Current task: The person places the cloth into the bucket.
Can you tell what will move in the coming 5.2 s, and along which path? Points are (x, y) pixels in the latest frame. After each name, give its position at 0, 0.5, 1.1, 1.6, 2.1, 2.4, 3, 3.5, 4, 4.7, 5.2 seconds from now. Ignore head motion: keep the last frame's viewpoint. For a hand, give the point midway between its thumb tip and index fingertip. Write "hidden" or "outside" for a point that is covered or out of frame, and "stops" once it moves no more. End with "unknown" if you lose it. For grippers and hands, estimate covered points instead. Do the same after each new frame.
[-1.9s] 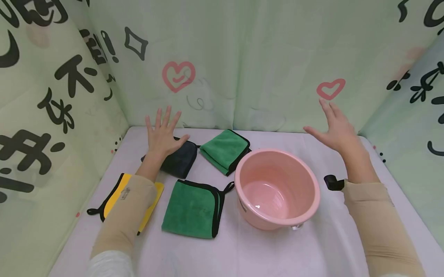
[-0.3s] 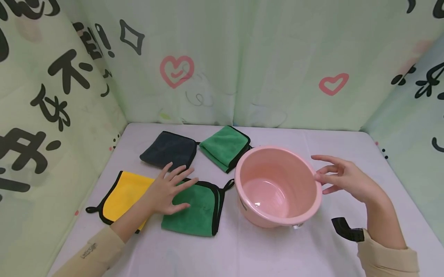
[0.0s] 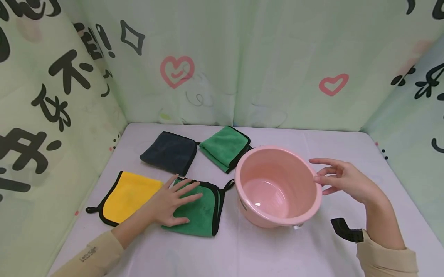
green cloth with black trim: (195, 208) (195, 208) (195, 206) (196, 203) (197, 202) (198, 192) (202, 158) (230, 149) (267, 168) (281, 180) (277, 183)
left hand: (203, 205) (202, 217) (202, 213) (206, 210) (207, 207) (209, 197) (213, 162) (238, 152) (270, 165) (292, 187) (290, 189)

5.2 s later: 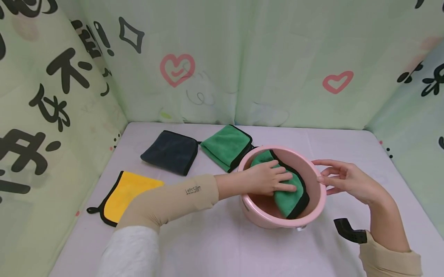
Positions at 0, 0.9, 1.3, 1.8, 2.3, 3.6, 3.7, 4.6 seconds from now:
green cloth with black trim: (280, 183) (277, 189) (275, 189) stops
left hand: (292, 190) (289, 196) (287, 198) (294, 192) (268, 169) (158, 191) (157, 193) (146, 201)

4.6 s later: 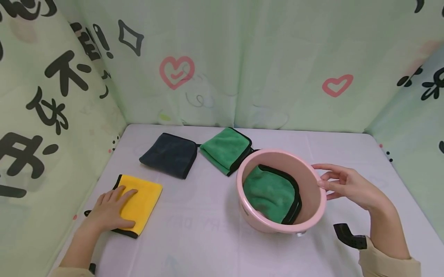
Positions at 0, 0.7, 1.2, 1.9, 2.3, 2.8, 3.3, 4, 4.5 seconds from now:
yellow cloth with black trim: (132, 205) (131, 202) (132, 199) (132, 195) (138, 185) (163, 157) (202, 142) (267, 159) (283, 176)
left hand: (144, 205) (142, 200) (142, 198) (141, 194) (146, 187) (167, 164) (204, 150) (264, 161) (286, 179)

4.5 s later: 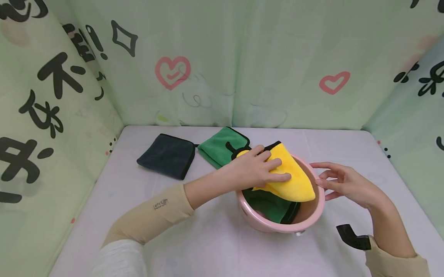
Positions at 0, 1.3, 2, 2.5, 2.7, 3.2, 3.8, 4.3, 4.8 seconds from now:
yellow cloth with black trim: (281, 175) (280, 191) (279, 193) (275, 192) stops
left hand: (284, 178) (287, 198) (285, 200) (282, 179) (260, 158) (199, 138) (177, 153) (171, 160) (173, 160)

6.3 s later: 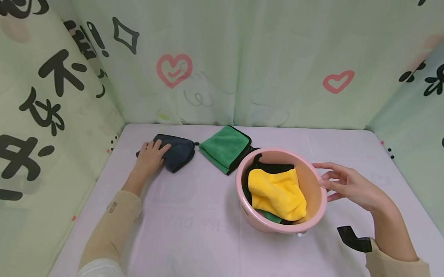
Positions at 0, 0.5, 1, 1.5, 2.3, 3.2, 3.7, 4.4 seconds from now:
dark gray cloth: (170, 152) (174, 140) (194, 134) (232, 143) (275, 175) (284, 187) (283, 189) (281, 190)
left hand: (174, 152) (175, 142) (194, 136) (226, 142) (272, 173) (288, 192) (285, 196) (282, 199)

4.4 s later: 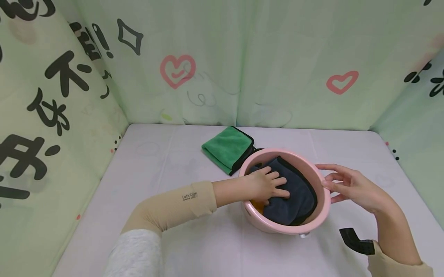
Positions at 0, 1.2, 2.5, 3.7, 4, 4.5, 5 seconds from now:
green cloth with black trim: (228, 149) (228, 149) (228, 149) (232, 147) (232, 146) (235, 130) (255, 127)
left hand: (284, 199) (248, 141) (231, 155) (234, 154) (232, 148) (232, 129) (245, 125)
right hand: (322, 175) (325, 177) (328, 181) stops

